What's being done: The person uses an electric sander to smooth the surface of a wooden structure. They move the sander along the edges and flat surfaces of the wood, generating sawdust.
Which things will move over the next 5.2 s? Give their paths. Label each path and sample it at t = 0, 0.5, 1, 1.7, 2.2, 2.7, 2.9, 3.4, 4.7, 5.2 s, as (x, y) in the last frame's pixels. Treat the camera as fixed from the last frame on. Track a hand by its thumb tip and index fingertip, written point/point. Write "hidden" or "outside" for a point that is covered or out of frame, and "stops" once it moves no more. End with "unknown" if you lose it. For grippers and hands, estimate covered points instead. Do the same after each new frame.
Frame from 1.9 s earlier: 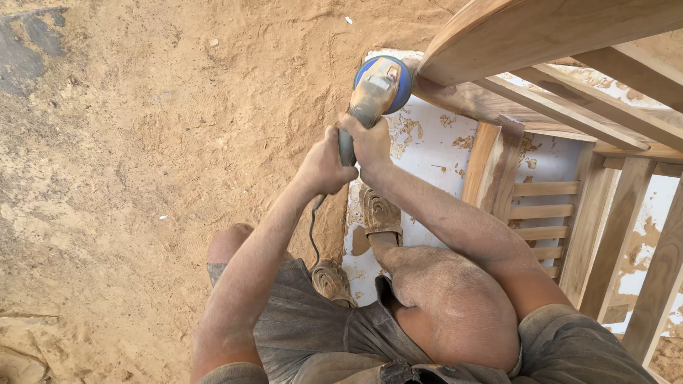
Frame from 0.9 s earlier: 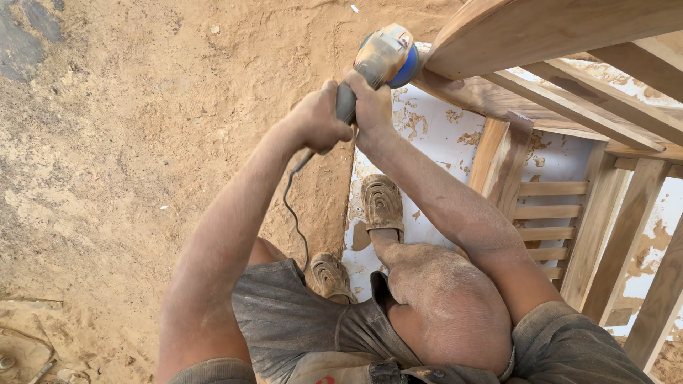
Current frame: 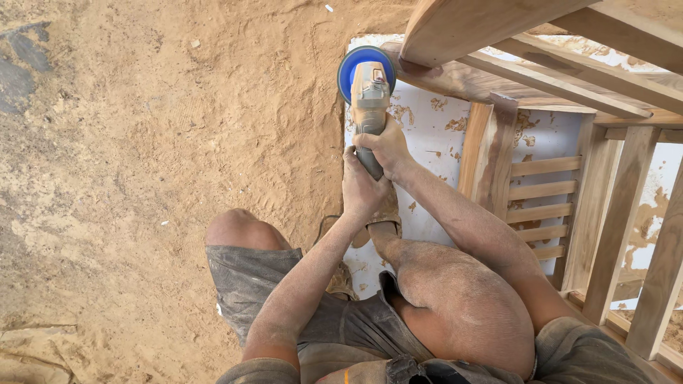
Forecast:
electric sander with blue disc: (369, 101) (404, 130) (386, 101) (402, 118) (455, 126) (396, 119) (394, 116) (401, 132) (463, 110) (462, 114)
left hand: (391, 171)/(350, 145) (414, 196)/(376, 166) (409, 176)/(374, 150) (426, 193)/(390, 168) (453, 203)/(424, 173) (407, 194)/(375, 162) (416, 191)/(387, 168) (407, 202)/(379, 168) (454, 187)/(432, 159) (459, 192)/(437, 167)
right hand: (357, 141)/(361, 120) (387, 162)/(392, 142) (376, 127)/(377, 116) (395, 145)/(395, 134) (440, 144)/(440, 137) (382, 143)/(383, 133) (386, 143)/(387, 133) (387, 156)/(394, 141) (445, 131)/(448, 124) (444, 134)/(447, 127)

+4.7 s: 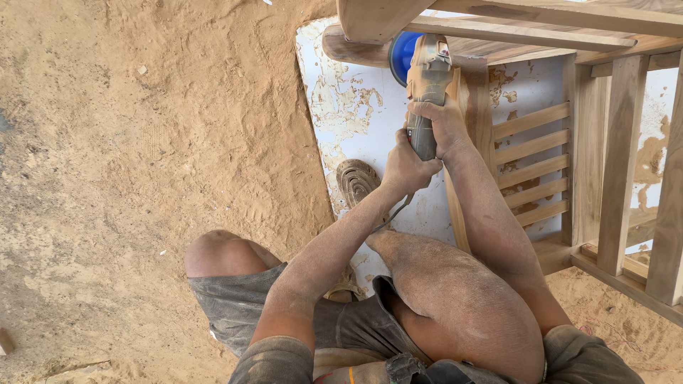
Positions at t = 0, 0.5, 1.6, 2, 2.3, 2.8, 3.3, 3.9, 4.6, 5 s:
electric sander with blue disc: (428, 81) (427, 86) (445, 103) (500, 101) (459, 96) (424, 102) (463, 108) (463, 120) (468, 98) (473, 110)
left hand: (434, 164)/(408, 138) (440, 169)/(414, 146) (454, 178)/(422, 155) (477, 177)/(452, 144) (452, 175)/(423, 145) (437, 182)/(402, 158) (445, 187)/(421, 153) (439, 197)/(415, 161) (432, 173)/(417, 137) (432, 183)/(422, 136)
right hand: (412, 108)/(415, 99) (412, 112)/(414, 103) (425, 124)/(426, 117) (480, 109)/(479, 106) (442, 112)/(441, 100) (412, 122)/(408, 119) (451, 116)/(445, 119) (448, 128)/(443, 128) (457, 110)/(446, 111) (458, 120)/(447, 121)

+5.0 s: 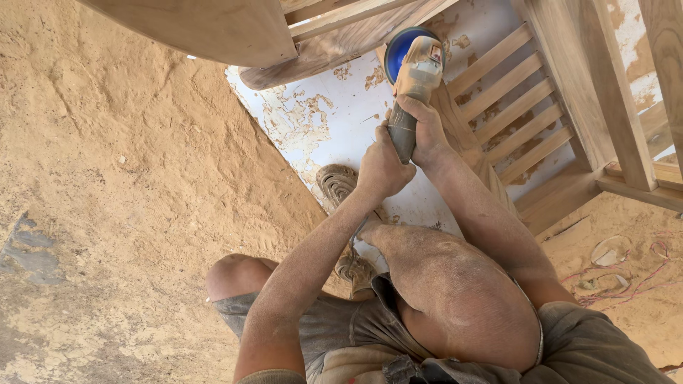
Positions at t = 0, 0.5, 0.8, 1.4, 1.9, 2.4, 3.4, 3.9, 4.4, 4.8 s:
electric sander with blue disc: (416, 79) (410, 81) (415, 93) (413, 92) (410, 83) (433, 103) (416, 130) (440, 174) (402, 112) (416, 145)
left hand: (403, 166)/(379, 123) (391, 169)/(370, 127) (388, 176)/(371, 134) (386, 176)/(367, 133) (382, 168)/(364, 125) (392, 180)/(382, 134) (405, 204)/(378, 167) (385, 230)/(383, 189) (397, 190)/(368, 158) (403, 220)/(376, 185)
right hand: (403, 96)/(396, 99) (399, 99)/(391, 102) (399, 105)/(393, 103) (394, 104)/(389, 102) (393, 100)/(389, 98) (415, 116)/(407, 120) (402, 141)/(397, 144) (425, 177)/(419, 176) (387, 122)/(382, 125) (401, 158)/(396, 161)

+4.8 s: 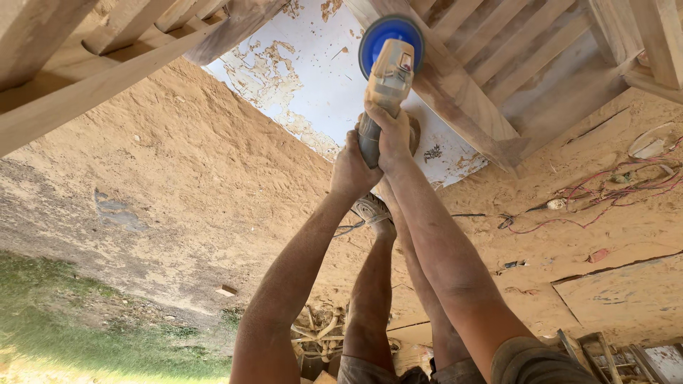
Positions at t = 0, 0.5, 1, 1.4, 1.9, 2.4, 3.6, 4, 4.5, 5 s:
electric sander with blue disc: (388, 80) (411, 101) (376, 71) (394, 105) (402, 108) (385, 89) (382, 67) (452, 128) (477, 166) (360, 88)
left hand: (384, 162)/(356, 129) (367, 169)/(359, 129) (381, 156)/(350, 127) (377, 180)/(356, 144) (352, 170)/(349, 127) (373, 167)/(352, 133) (389, 136)/(358, 105) (424, 190)/(406, 150) (424, 212)/(423, 174) (386, 153)/(354, 127)
right hand: (368, 103)/(369, 103) (385, 113)/(385, 111) (355, 97)/(358, 92) (373, 123)/(372, 117) (380, 115)/(375, 114) (365, 107)/(364, 103) (368, 71)/(370, 66) (438, 142)/(431, 136) (467, 173)/(455, 170) (347, 103)/(351, 96)

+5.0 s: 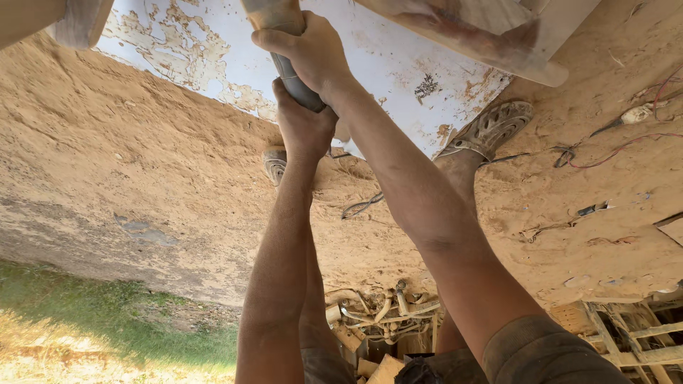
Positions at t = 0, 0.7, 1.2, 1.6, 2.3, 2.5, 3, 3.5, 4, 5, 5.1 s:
electric sander with blue disc: (277, 19) (459, 79) (313, 44) (481, 85) (316, 46) (358, 65) (456, 99) (323, 39) (431, 87) (444, 88) (466, 105)
left hand: (342, 99)/(298, 77) (426, 168)/(405, 122) (362, 118)/(313, 97) (424, 166)/(417, 117) (367, 122)/(324, 103) (387, 146)/(348, 123) (420, 178)/(401, 137) (372, 114)/(327, 96) (427, 173)/(393, 134) (424, 170)/(398, 132) (419, 178)/(408, 137)
right hand: (260, 42)/(278, 36) (436, 99)/(432, 96) (300, 66)/(311, 56) (457, 100)/(455, 93) (296, 73)/(307, 65) (341, 92)/(346, 82) (432, 116)/(427, 114) (306, 59)/(314, 55) (411, 112)/(411, 107) (423, 112)/(421, 106) (447, 120)/(439, 118)

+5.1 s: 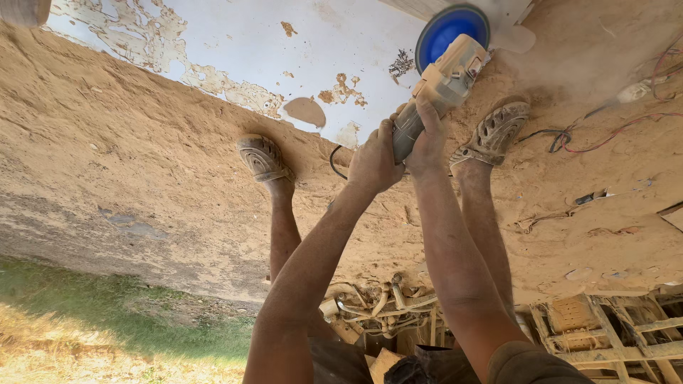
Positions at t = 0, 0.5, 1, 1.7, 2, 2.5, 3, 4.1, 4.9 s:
electric sander with blue disc: (442, 82) (374, 30) (523, 23) outside (569, 18) (576, 16) outside outside outside
left hand: (397, 163)/(385, 119) (418, 106)/(366, 86) (511, 124)/(466, 87) (603, 36)/(536, 11) (582, 65)/(533, 22) (584, 58)/(534, 15) (671, 3)/(574, 10) outside outside
right hand: (419, 97)/(413, 97) (359, 59)/(360, 48) (507, 54)/(496, 48) outside outside outside outside unknown

